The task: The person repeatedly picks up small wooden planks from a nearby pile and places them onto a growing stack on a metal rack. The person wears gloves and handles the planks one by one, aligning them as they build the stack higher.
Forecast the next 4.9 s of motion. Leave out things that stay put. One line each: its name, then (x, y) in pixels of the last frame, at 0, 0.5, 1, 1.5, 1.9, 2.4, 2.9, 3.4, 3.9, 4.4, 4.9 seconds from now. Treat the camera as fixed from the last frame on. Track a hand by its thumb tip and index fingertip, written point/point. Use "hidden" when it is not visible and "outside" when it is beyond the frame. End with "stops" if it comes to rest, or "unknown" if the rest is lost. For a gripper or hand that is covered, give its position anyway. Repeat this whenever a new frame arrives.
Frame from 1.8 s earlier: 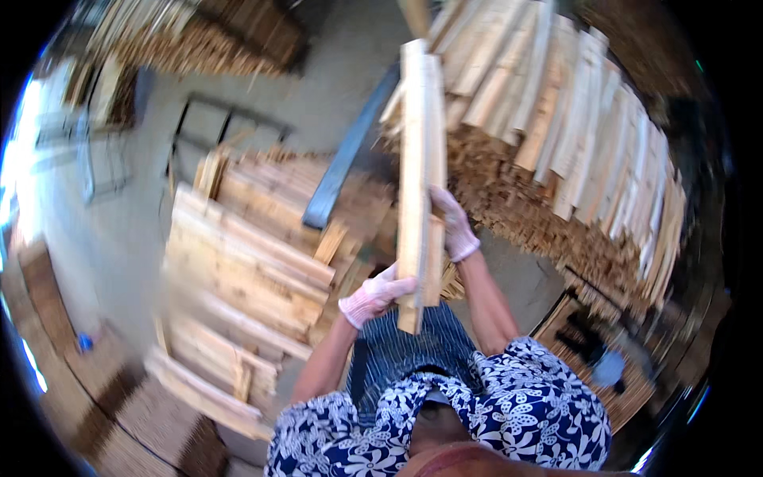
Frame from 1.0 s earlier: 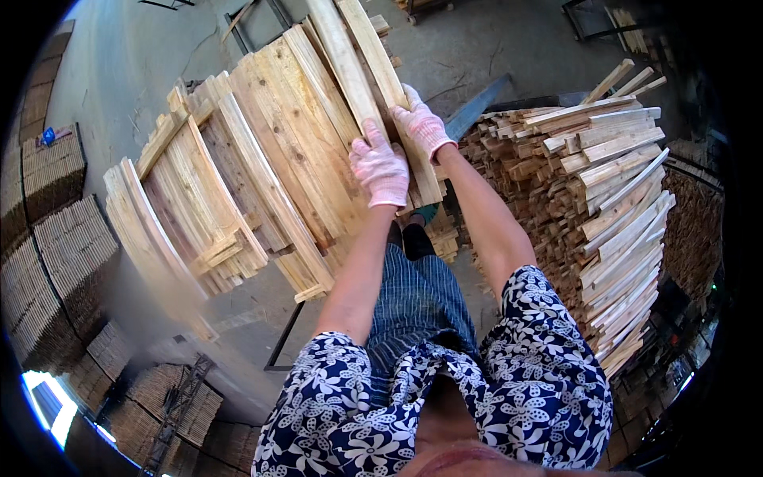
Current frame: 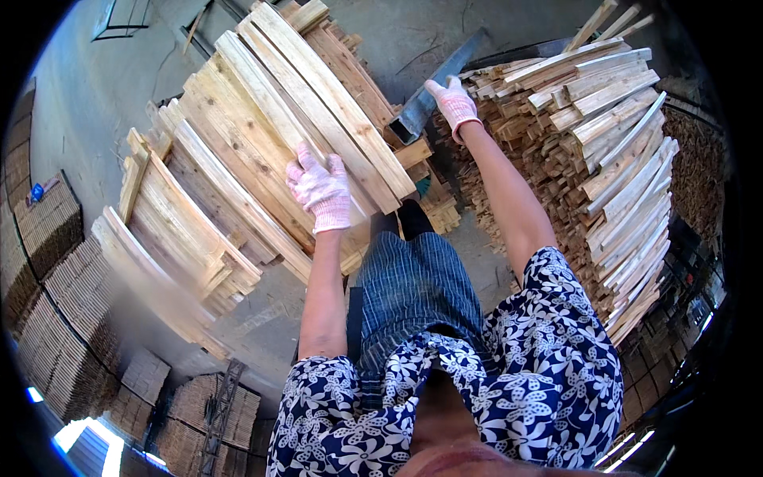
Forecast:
small bunch of pale wooden planks: (320, 113) (322, 103) (330, 99) (334, 102) (337, 119) stops
narrow tan wooden plank: hidden hidden hidden hidden hidden hidden hidden (608, 118) (552, 118) (347, 100) (377, 92)
long pale wooden plank: (232, 197) (232, 197) (232, 197) (232, 197) (232, 197) (232, 197) (270, 223) (281, 213) (290, 190) stops
left hand: (331, 160)/(300, 148) (388, 124)/(361, 108) (388, 119)/(360, 103) (400, 112)/(377, 98) (436, 109)/(433, 85) (302, 176)/(288, 162) (270, 212)/(252, 206) (286, 200)/(263, 187) (299, 191)/(272, 184) (305, 182)/(280, 177) (300, 193)/(276, 184)
right hand: (424, 80)/(447, 73) (414, 78)/(437, 82) (424, 70)/(446, 73) (445, 78)/(460, 80) (419, 75)/(442, 79) (437, 97)/(452, 87) (482, 191)/(490, 177) (551, 123)/(578, 125) (514, 180)/(540, 158) (398, 166)/(393, 138) (369, 90)/(363, 61)

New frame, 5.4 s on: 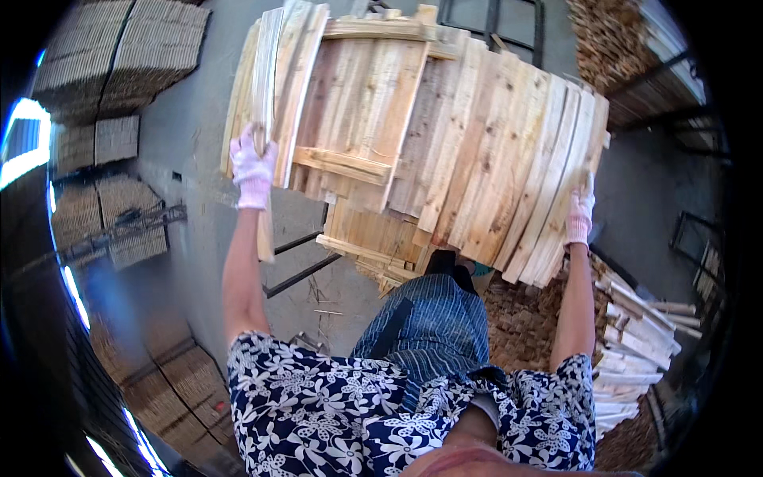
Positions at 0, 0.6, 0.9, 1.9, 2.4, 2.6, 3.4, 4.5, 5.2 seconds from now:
yellowish wooden slat: hidden hidden hidden (488, 160) (541, 155) (552, 135) (541, 96) (542, 92) (518, 91)
stacked yellowish wooden slats: hidden hidden hidden (391, 155) (258, 155) (259, 152) (243, 152) (354, 110) (372, 115)
left hand: (277, 146)/(260, 126) (275, 131)/(255, 107) (281, 116)/(259, 94) (400, 162)/(381, 127) (268, 146)/(248, 133) (270, 143)/(253, 131) (261, 147)/(238, 135) (383, 112)/(339, 95) (397, 103)/(363, 98)
right hand: (577, 188)/(591, 172) (584, 193)/(597, 175) (522, 187)/(524, 166) (479, 147)/(493, 118) (542, 170)/(529, 144) (552, 151)/(536, 123) (521, 93)/(492, 82) (508, 84)/(485, 71) (587, 121)/(580, 93)

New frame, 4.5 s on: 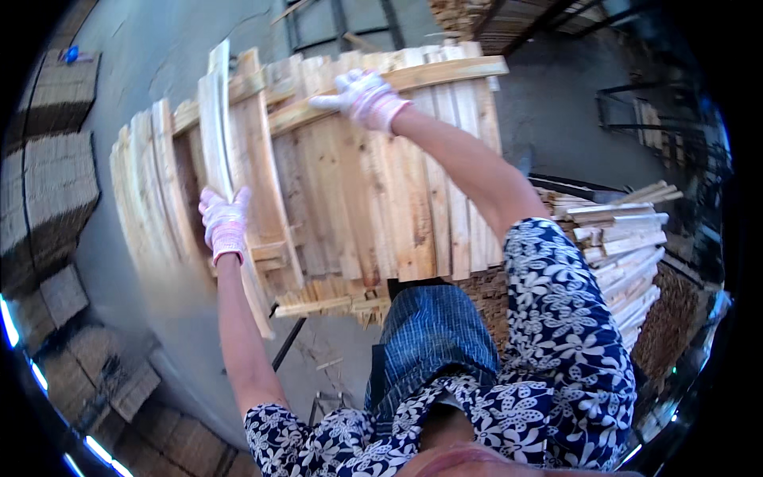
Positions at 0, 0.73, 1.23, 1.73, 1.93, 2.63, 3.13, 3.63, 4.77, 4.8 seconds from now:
yellowish wooden slat: (387, 86) (369, 95) hidden hidden hidden hidden hidden hidden (359, 100) (359, 100)
stacked yellowish wooden slats: (224, 197) (243, 191) (351, 320) (399, 287) (417, 269) (408, 272) (404, 251) (413, 241) (389, 216) (389, 216)
left hand: (248, 187)/(207, 188) (257, 171)/(229, 179) (355, 311)/(364, 305) (398, 278)/(407, 273) (411, 263)/(419, 260) (369, 283)/(380, 271) (347, 270)/(342, 260) (341, 248)/(338, 246) (481, 266)/(480, 254) (489, 270)/(490, 257)
right hand: (349, 98)/(322, 97) (453, 85)/(433, 61) (467, 139)/(485, 115) (472, 147)/(478, 129) (469, 143)/(483, 118) (440, 274)/(414, 278) (437, 256)/(412, 256) (436, 248)/(411, 249) (559, 309)/(570, 310) (564, 314)/(576, 320)

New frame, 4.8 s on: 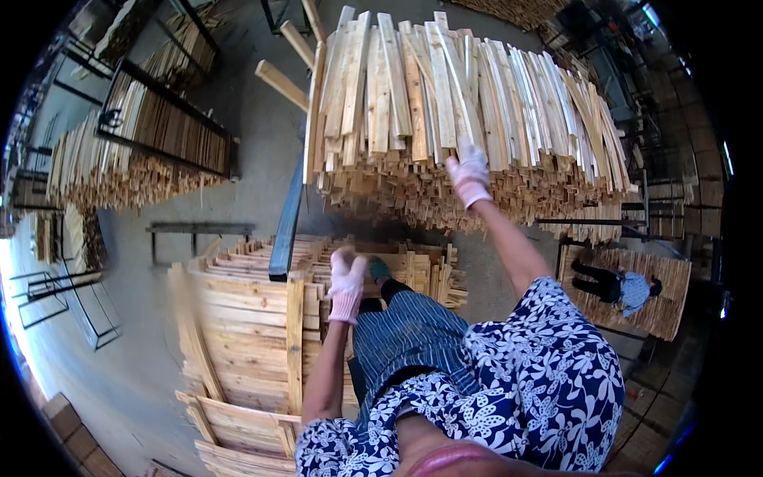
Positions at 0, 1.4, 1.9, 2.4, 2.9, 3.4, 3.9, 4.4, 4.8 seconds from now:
bunch of thin wooden planks: hidden (405, 106) (392, 118) (395, 159) (400, 227) (241, 333) (238, 333) (236, 343) (239, 342)
left hand: (360, 266)/(350, 258) (394, 144)/(407, 154) (387, 146)/(392, 163) (406, 183)/(391, 189) (415, 248)/(383, 222) (270, 348)/(248, 351) (241, 358)/(228, 374) (234, 382)/(219, 400) (252, 332)/(223, 339)
right hand: (448, 173)/(461, 157) (413, 156)/(440, 141) (400, 165)/(424, 148) (403, 185)/(406, 183) (408, 216)/(408, 207) (242, 344)/(238, 310) (226, 302)/(211, 271) (211, 303)/(188, 272) (206, 303)/(179, 286)

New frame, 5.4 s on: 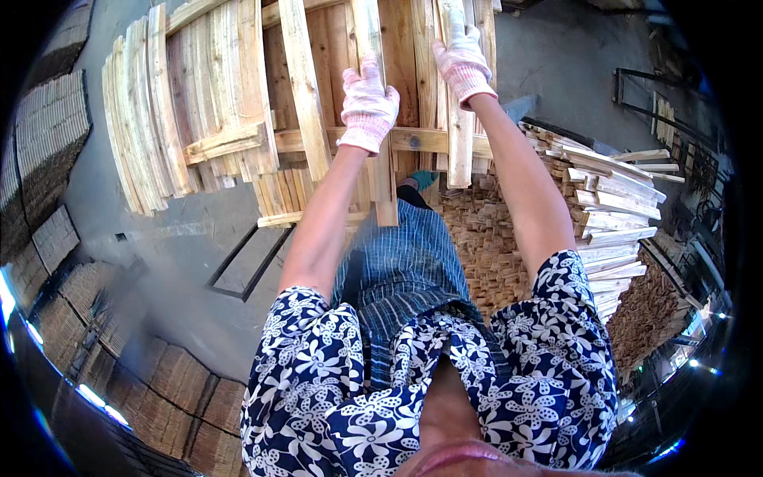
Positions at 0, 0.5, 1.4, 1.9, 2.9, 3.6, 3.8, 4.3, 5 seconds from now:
bunch of thin wooden planks: (374, 95) (300, 74) (317, 21) (372, 73) stops
thick bundle of wooden planks: hidden hidden hidden (626, 202) (629, 218) (630, 217) (629, 208) (604, 213) (605, 251)
left hand: (388, 88)/(365, 54) (212, 101)/(192, 78) (336, 63)/(313, 34) (406, 73)/(407, 50) (603, 195)/(594, 156) (594, 190)/(580, 185) (575, 175)/(581, 176) (563, 176)/(552, 172) (575, 224)/(557, 207)
right hand: (436, 40)/(459, 10) (398, 50)/(422, 28) (386, 71)/(402, 41) (539, 223)/(550, 221) (585, 221)/(588, 234) (604, 201)/(616, 216) (599, 191)/(612, 207) (561, 211)/(558, 228) (574, 256)/(565, 238)

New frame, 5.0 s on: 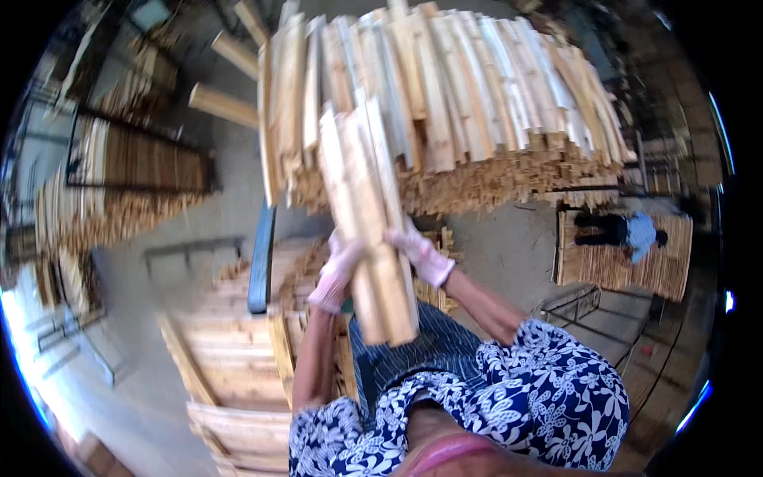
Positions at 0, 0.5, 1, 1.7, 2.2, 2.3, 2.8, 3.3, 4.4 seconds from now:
thick bundle of wooden planks: (370, 221) (293, 266) (235, 326) (215, 355) (218, 355) (219, 360) (221, 372) (231, 369) (225, 387)
left hand: (355, 237)/(352, 232) (350, 289)/(304, 265) (266, 322)/(248, 340) (256, 352)/(239, 356) (262, 357)/(239, 374) (262, 355)/(238, 371) (260, 357)/(239, 370) (268, 380)/(251, 391) (253, 366)/(246, 372)
right hand: (393, 247)/(388, 224) (355, 276)/(347, 230) (260, 310)/(243, 271) (240, 316)/(215, 279) (243, 308)/(221, 273) (243, 312)/(219, 278) (253, 338)/(221, 317) (252, 301)/(224, 274) (247, 350)/(218, 321)

